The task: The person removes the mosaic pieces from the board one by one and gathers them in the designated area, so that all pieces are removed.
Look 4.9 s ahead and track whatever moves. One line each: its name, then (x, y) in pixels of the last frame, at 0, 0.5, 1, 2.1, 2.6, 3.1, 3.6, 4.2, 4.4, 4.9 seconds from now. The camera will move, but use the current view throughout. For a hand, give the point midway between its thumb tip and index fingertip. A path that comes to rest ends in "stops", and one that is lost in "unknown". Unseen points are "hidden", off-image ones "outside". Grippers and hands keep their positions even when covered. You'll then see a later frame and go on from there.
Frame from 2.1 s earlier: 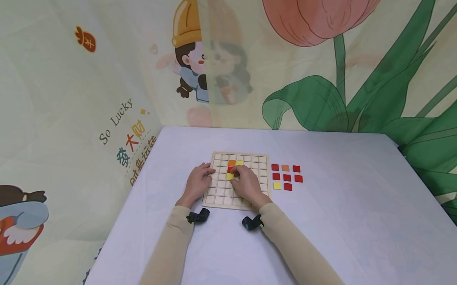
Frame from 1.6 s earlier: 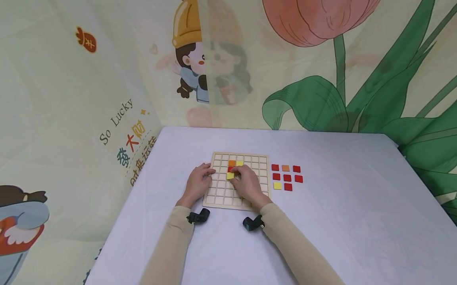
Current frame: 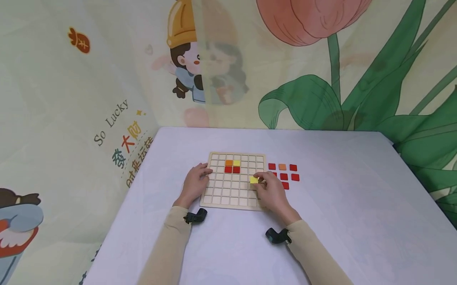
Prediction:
yellow square tile: (254, 180) (267, 179) (279, 180) (296, 185) stops
right hand: (252, 181) (265, 181) (279, 181) (298, 186) (297, 186) (297, 187) (297, 186) (298, 186) (300, 183) (284, 178)

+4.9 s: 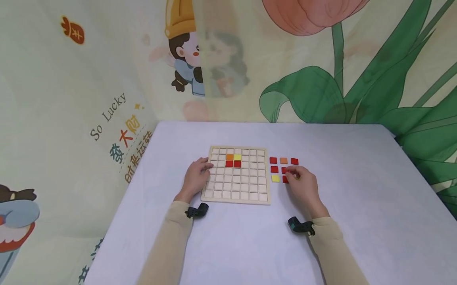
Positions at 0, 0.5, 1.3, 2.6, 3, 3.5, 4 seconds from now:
red square tile: (237, 164) (237, 164) (237, 164) (238, 165) (237, 164) (240, 164) (251, 168)
right hand: (286, 172) (258, 171) (242, 167) (236, 165) (235, 165) (237, 166) (248, 169)

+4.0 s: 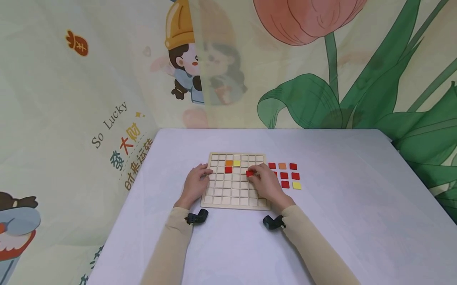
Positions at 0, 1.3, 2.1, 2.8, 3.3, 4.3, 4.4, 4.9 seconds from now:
red square tile: (250, 173) (272, 183) (276, 191) stops
right hand: (247, 174) (270, 184) (273, 193) (274, 195) (274, 195) (276, 190) (276, 188) (268, 182)

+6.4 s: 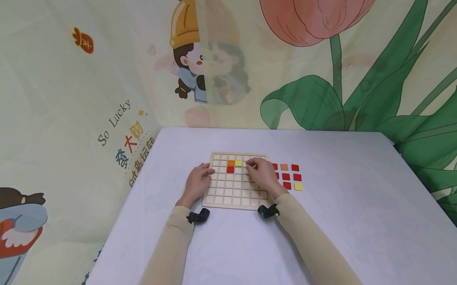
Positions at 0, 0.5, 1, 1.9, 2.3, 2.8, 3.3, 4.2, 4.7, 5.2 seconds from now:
yellow square tile: (239, 163) (239, 163) (238, 163) (238, 163) (238, 163) (239, 162) (244, 165) (254, 170) (268, 179) (282, 185)
right hand: (245, 165) (241, 163) (239, 162) (237, 164) (236, 164) (238, 162) (241, 166) (252, 172) (266, 181) (281, 187)

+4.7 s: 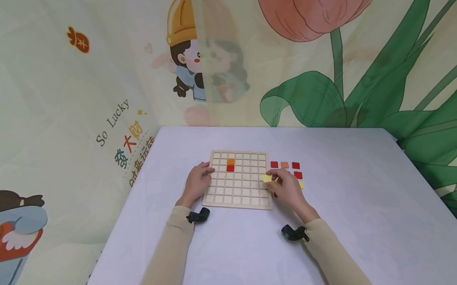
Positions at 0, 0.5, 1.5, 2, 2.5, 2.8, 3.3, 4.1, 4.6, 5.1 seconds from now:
yellow square tile: (268, 178) (282, 183) (289, 191) stops
right hand: (266, 180) (281, 186) (287, 193) (289, 195) (288, 196) (289, 196) (289, 195) (289, 190) (274, 181) (251, 174)

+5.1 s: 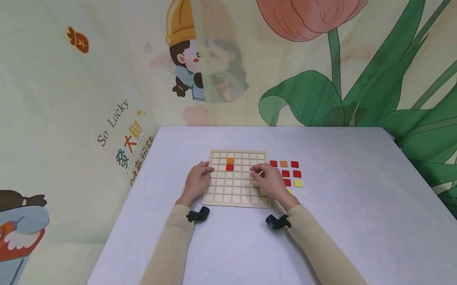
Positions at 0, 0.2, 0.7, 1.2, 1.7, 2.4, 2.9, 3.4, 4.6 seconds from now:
red square tile: (230, 168) (230, 168) (230, 168) (229, 168) (230, 167) (229, 167) (231, 166) (244, 168) (285, 178)
right hand: (250, 172) (243, 170) (232, 167) (230, 167) (229, 168) (228, 168) (230, 166) (242, 170) (283, 178)

